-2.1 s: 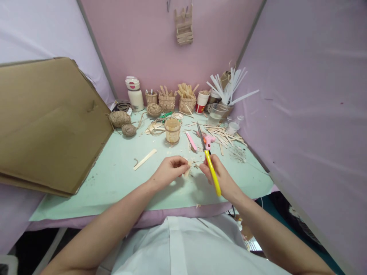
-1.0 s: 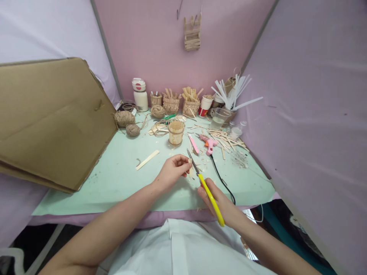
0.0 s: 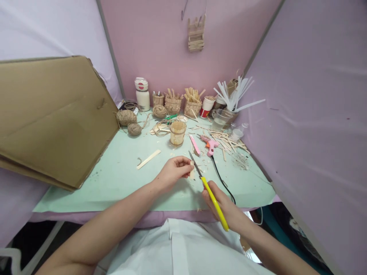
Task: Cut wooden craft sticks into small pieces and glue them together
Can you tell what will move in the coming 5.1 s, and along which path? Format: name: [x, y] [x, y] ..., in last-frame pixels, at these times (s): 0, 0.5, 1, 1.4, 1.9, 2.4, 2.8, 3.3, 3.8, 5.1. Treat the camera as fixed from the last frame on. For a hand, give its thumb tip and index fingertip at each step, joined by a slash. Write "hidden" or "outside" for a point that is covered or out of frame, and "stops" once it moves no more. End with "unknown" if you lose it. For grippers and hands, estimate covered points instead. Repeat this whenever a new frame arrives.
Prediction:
yellow-handled scissors: [208, 189] [209, 190] [210, 192] [212, 193] [211, 193] [212, 193] [215, 187] [213, 175] [205, 147] [205, 148]
small wooden stick piece: [192, 163] [192, 164] [193, 166] [193, 167] [193, 167] [193, 169] [189, 158] [185, 154] [189, 159] [189, 161]
left hand: [196, 166]/[193, 166] [197, 168]/[194, 168] [196, 170]/[194, 169] [196, 170]/[195, 170] [196, 171]/[195, 171] [196, 172]/[196, 172] [191, 161]/[191, 160] [186, 155]/[184, 155] [189, 161]/[188, 158] [190, 163]/[189, 166]
right hand: [200, 191]/[210, 197] [201, 193]/[210, 198] [205, 196]/[212, 202] [207, 198]/[217, 202] [205, 198]/[216, 201] [207, 195]/[217, 202] [207, 192]/[210, 198] [204, 178]/[208, 184] [190, 155]/[200, 152] [193, 156]/[201, 155]

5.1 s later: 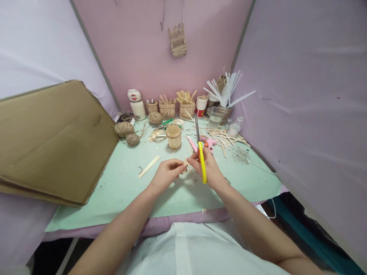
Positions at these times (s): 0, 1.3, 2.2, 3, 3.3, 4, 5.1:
yellow-handled scissors: [201, 149] [195, 179] [191, 177] [189, 175] [189, 176] [210, 171] [208, 170]
small wooden stick piece: [186, 163] [175, 162] [173, 171] [172, 171] [172, 171] hidden [170, 152]
left hand: [188, 165]/[187, 169] [179, 164]/[178, 167] [177, 166]/[176, 169] [175, 166]/[174, 168] [175, 166]/[174, 169] [181, 171]/[186, 172] [168, 150]/[169, 151]
right hand: [189, 158]/[197, 156] [187, 183]/[197, 188] [181, 180]/[195, 188] [179, 175]/[195, 186] [178, 176]/[194, 187] [203, 172]/[212, 179] [201, 173]/[211, 178]

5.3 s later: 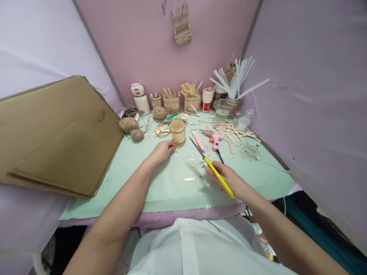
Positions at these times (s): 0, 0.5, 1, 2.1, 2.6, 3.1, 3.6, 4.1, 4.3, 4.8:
yellow-handled scissors: [211, 166] [212, 167] [213, 166] [216, 176] [217, 184] [217, 185] [221, 189] [225, 194] [227, 195] [229, 185]
small wooden stick piece: hidden hidden [167, 146] [189, 154] [197, 162] [198, 163] [200, 165] [201, 168] stops
left hand: [174, 148]/[176, 149] [173, 148]/[179, 147] [170, 147]/[176, 145] [191, 159]/[190, 156] [201, 167]/[199, 164] [201, 169]/[200, 166] [203, 170]/[202, 167] [202, 173]/[203, 171] stops
right hand: [204, 169]/[215, 175] [205, 170]/[215, 176] [205, 170]/[215, 176] [208, 178]/[214, 186] [209, 186]/[215, 196] [210, 186]/[215, 196] [211, 190]/[221, 199] [216, 199]/[226, 204] [218, 198]/[230, 204] [224, 192]/[229, 201]

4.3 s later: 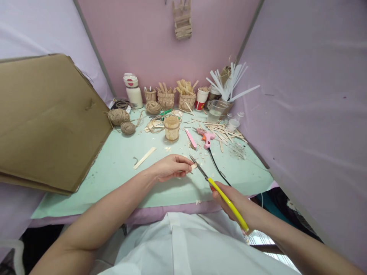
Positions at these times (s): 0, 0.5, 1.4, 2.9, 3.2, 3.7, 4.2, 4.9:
yellow-handled scissors: [217, 190] [219, 181] [214, 159] [210, 186] [212, 188] [214, 192] [218, 195] [223, 191]
left hand: [195, 170]/[195, 168] [196, 170]/[195, 168] [201, 173]/[200, 175] [199, 164]/[195, 166] [199, 167]/[196, 167] [197, 170]/[196, 171] [197, 172]/[197, 175] [195, 172]/[195, 176]
right hand: [209, 192]/[219, 199] [214, 187]/[218, 195] [199, 168]/[208, 166] [199, 189]/[209, 196] [203, 190]/[213, 198] [205, 195]/[216, 203] [210, 195]/[222, 205] [216, 194]/[225, 205]

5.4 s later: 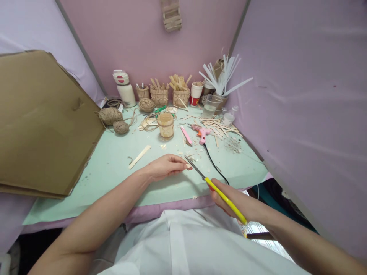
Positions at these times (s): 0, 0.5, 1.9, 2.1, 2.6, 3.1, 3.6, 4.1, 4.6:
yellow-handled scissors: [216, 187] [214, 189] [214, 190] [215, 190] [214, 154] [208, 150] [204, 179] [202, 179] [201, 179]
small wooden stick piece: [189, 166] [189, 167] [189, 168] [189, 168] [190, 168] [192, 162] [185, 153] stops
left hand: [190, 167]/[192, 170] [190, 167]/[191, 171] [191, 169]/[191, 173] [190, 169]/[191, 173] [191, 169]/[192, 172] [193, 164]/[192, 167] [188, 155]/[186, 157] [188, 157]/[186, 158] [188, 158]/[186, 158]

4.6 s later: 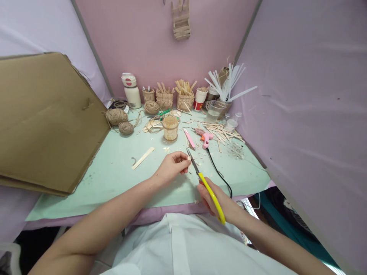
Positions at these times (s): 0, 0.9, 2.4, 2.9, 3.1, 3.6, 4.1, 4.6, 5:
yellow-handled scissors: [205, 183] [208, 184] [211, 187] [212, 183] [209, 185] stops
right hand: [195, 188]/[203, 194] [200, 188]/[210, 199] [206, 191]/[213, 201] [206, 186]/[212, 198] [201, 189]/[210, 198] [198, 191]/[208, 197] [198, 187]/[206, 196] [199, 190]/[209, 196] [200, 190]/[209, 197]

